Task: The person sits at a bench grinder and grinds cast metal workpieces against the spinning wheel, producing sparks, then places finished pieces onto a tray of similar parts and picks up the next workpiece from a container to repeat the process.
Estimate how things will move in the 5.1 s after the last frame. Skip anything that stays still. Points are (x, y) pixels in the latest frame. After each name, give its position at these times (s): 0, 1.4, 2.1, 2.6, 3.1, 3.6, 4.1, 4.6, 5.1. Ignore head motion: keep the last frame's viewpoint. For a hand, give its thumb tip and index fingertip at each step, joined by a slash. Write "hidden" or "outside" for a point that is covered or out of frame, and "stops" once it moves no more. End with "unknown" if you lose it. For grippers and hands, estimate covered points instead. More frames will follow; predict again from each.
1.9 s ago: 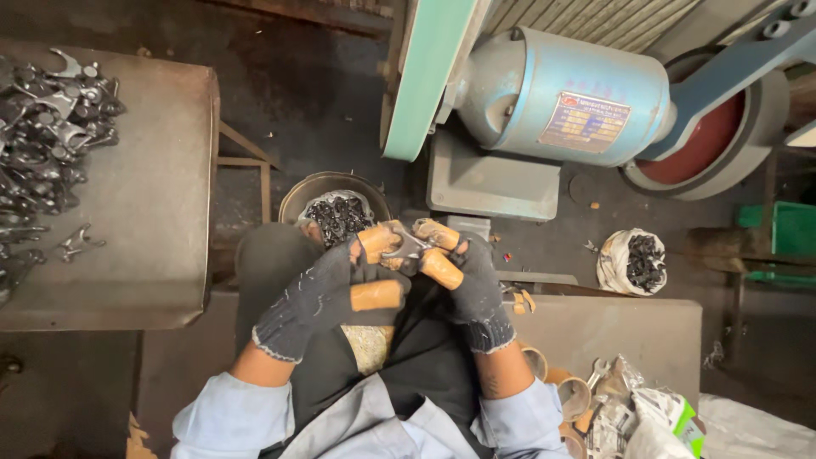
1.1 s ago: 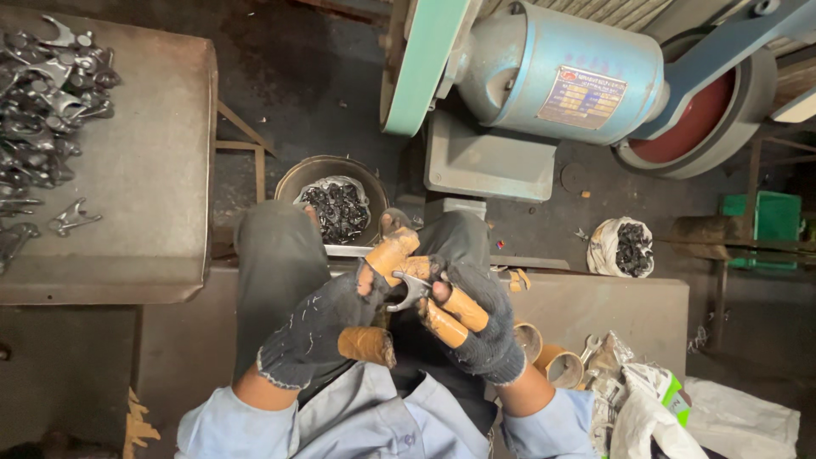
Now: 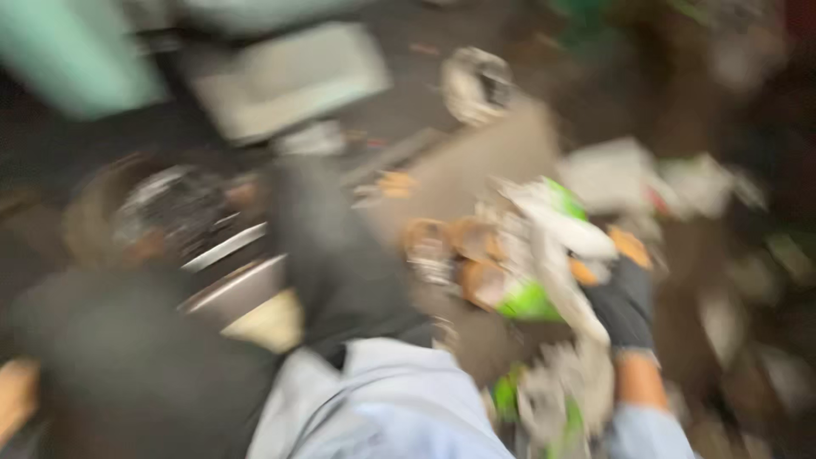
cast metal shift fork: hidden (181, 226) (145, 130) (167, 104) (165, 126) (149, 123) (126, 123) (161, 111) (161, 133)
left hand: (71, 372)/(45, 363) (200, 253)/(189, 235) (177, 152)/(166, 137) (203, 128)/(191, 103) (197, 166)/(189, 146) (192, 153)/(172, 139) (166, 149)/(161, 128) (205, 131)/(201, 119) (210, 149)/(218, 137)
right hand: (575, 268)/(606, 255) (212, 210)/(182, 207) (179, 128)/(175, 135) (210, 104)/(203, 101) (187, 132)/(189, 117) (190, 113)/(165, 126) (166, 124)/(163, 132) (221, 127)/(201, 121) (207, 178)/(183, 138)

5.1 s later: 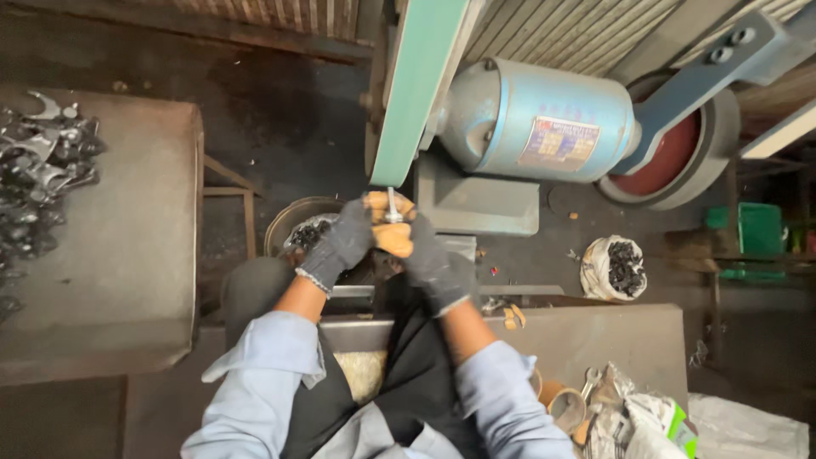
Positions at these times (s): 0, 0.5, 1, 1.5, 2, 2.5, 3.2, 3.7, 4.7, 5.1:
cast metal shift fork: (393, 208) (394, 232) (394, 204) (394, 228) (384, 199) (410, 188) (403, 335) (412, 401) hidden hidden
heap of cast metal forks: (38, 172) (38, 172) (38, 172) (38, 172) (38, 172) (38, 172) (38, 172) (38, 172) (38, 172) (40, 196)
left hand: (398, 224)/(406, 219) (395, 260)/(394, 221) (400, 236)/(404, 227) (394, 259)/(402, 217) (379, 223)/(378, 215) (406, 210)/(422, 204) (411, 353)/(406, 321) (413, 438)/(405, 385) (219, 370)/(161, 360) outside
right hand: (385, 242)/(384, 210) (382, 250)/(392, 211) (382, 236)/(384, 218) (391, 232)/(383, 218) (389, 209)/(382, 200) (430, 172)/(415, 171) (405, 351)/(413, 313) (393, 424)/(406, 366) (346, 296)/(350, 281) (344, 303)/(338, 281)

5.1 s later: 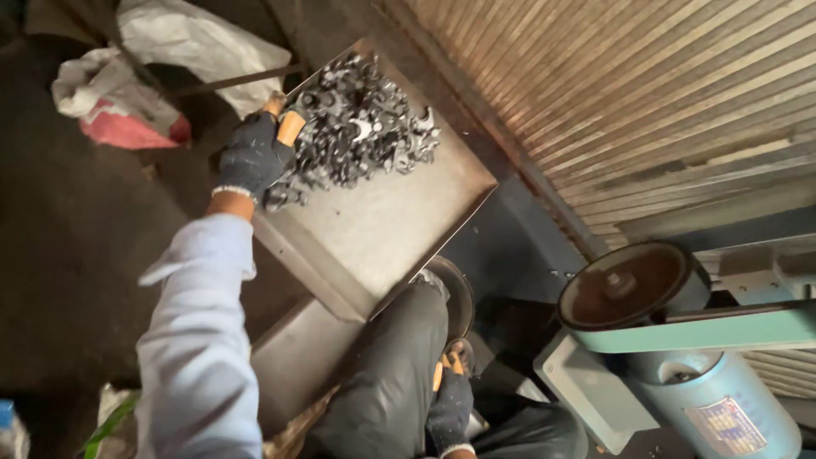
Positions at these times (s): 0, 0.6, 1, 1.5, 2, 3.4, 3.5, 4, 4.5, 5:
cast metal shift fork: hidden hidden hidden hidden hidden (529, 322) (533, 330) (543, 352) (528, 318) (546, 335)
heap of cast metal forks: (334, 134) (351, 149) (365, 170) (360, 164) (369, 180) stops
left hand: (296, 141)/(280, 112) (350, 168)/(321, 154) (345, 190)/(333, 175) (347, 217)/(320, 212) (426, 213)/(427, 208) (520, 325)/(522, 318) (510, 328)/(511, 321) (530, 366)/(536, 343) (509, 332)/(508, 321) (539, 344)/(540, 332)
right hand: (434, 366)/(443, 347) (425, 373)/(438, 352) (428, 366)/(434, 354) (417, 374)/(431, 353) (419, 365)/(422, 347) (529, 338)/(523, 331) (541, 343)/(531, 333) (561, 367)/(569, 345) (535, 333)/(528, 332) (551, 349)/(540, 332)

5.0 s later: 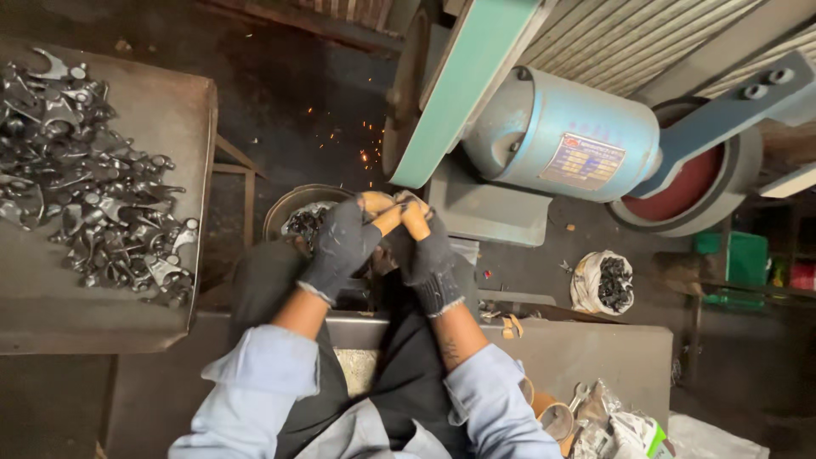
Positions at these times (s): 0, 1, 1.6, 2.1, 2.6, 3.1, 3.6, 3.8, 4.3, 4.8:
cast metal shift fork: (399, 199) (402, 232) (403, 231) (405, 224) (402, 229) (393, 190) (422, 191) (410, 212) hidden hidden
left hand: (401, 212)/(398, 199) (402, 250)/(410, 214) (401, 241)/(407, 219) (406, 249)/(418, 238) (398, 245)/(410, 231) (382, 222)/(390, 215) (437, 199)/(440, 207) (348, 206)/(342, 182) (278, 185)/(273, 172) (381, 242)/(375, 241)
right hand: (406, 211)/(390, 202) (404, 247)/(417, 233) (383, 253)/(384, 224) (395, 263)/(396, 236) (412, 229)/(404, 202) (395, 199)/(390, 193) (451, 189)/(434, 188) (445, 215)/(441, 197) (348, 254)/(338, 246) (398, 239)/(382, 242)

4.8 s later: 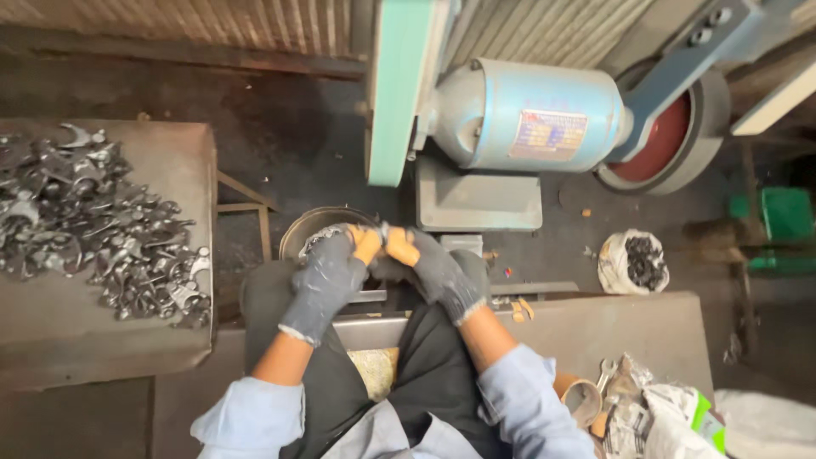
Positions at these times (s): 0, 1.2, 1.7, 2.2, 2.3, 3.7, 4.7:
cast metal shift fork: (381, 233) (401, 220) (393, 197) (384, 205) stops
left hand: (376, 244)/(373, 246) (398, 246)/(390, 220) (388, 218)/(389, 212) (387, 215)/(380, 199) (387, 216)/(387, 204) (391, 224)/(396, 220) (389, 211)/(395, 219)
right hand: (394, 239)/(380, 245) (404, 220)/(412, 194) (395, 201)/(396, 208) (397, 212)/(390, 203) (398, 207)/(394, 198) (377, 214)/(376, 205) (374, 222)/(376, 212)

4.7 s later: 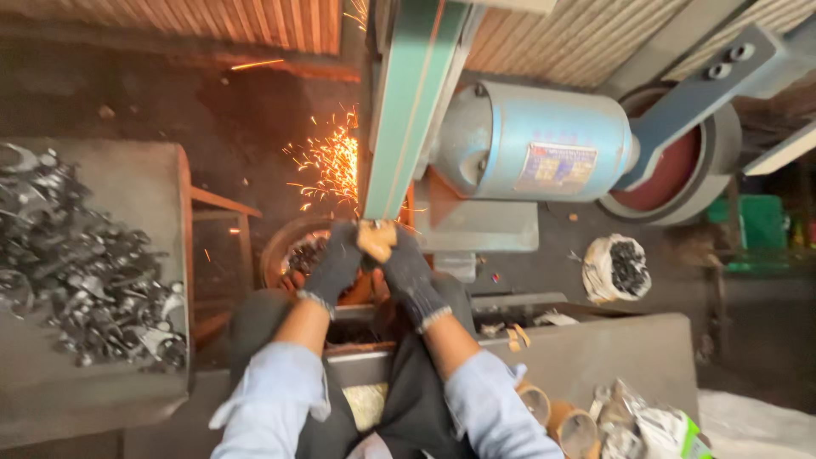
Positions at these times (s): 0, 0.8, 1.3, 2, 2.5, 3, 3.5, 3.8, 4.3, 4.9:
cast metal shift fork: (376, 226) (375, 222) (421, 213) hidden hidden hidden hidden hidden hidden hidden
cast metal shift fork: hidden hidden hidden (350, 277) (370, 301) (371, 220) (393, 220) (408, 215) (371, 215) (381, 218)
left hand: (379, 231)/(386, 238) (373, 251)/(379, 251) (404, 247)/(403, 227) (340, 306)/(332, 284) (368, 331)/(353, 311) (371, 236)/(361, 232) (384, 237)/(386, 227) (407, 227)/(413, 219) (363, 243)/(367, 225) (377, 236)/(372, 229)
right hand: (365, 246)/(366, 233) (384, 233)/(384, 228) (437, 212)/(421, 210) (374, 273)/(362, 257) (382, 293)/(365, 287) (381, 214)/(361, 219) (401, 224)/(393, 222) (418, 220)/(410, 213) (375, 222)/(371, 219) (391, 221)/(365, 217)

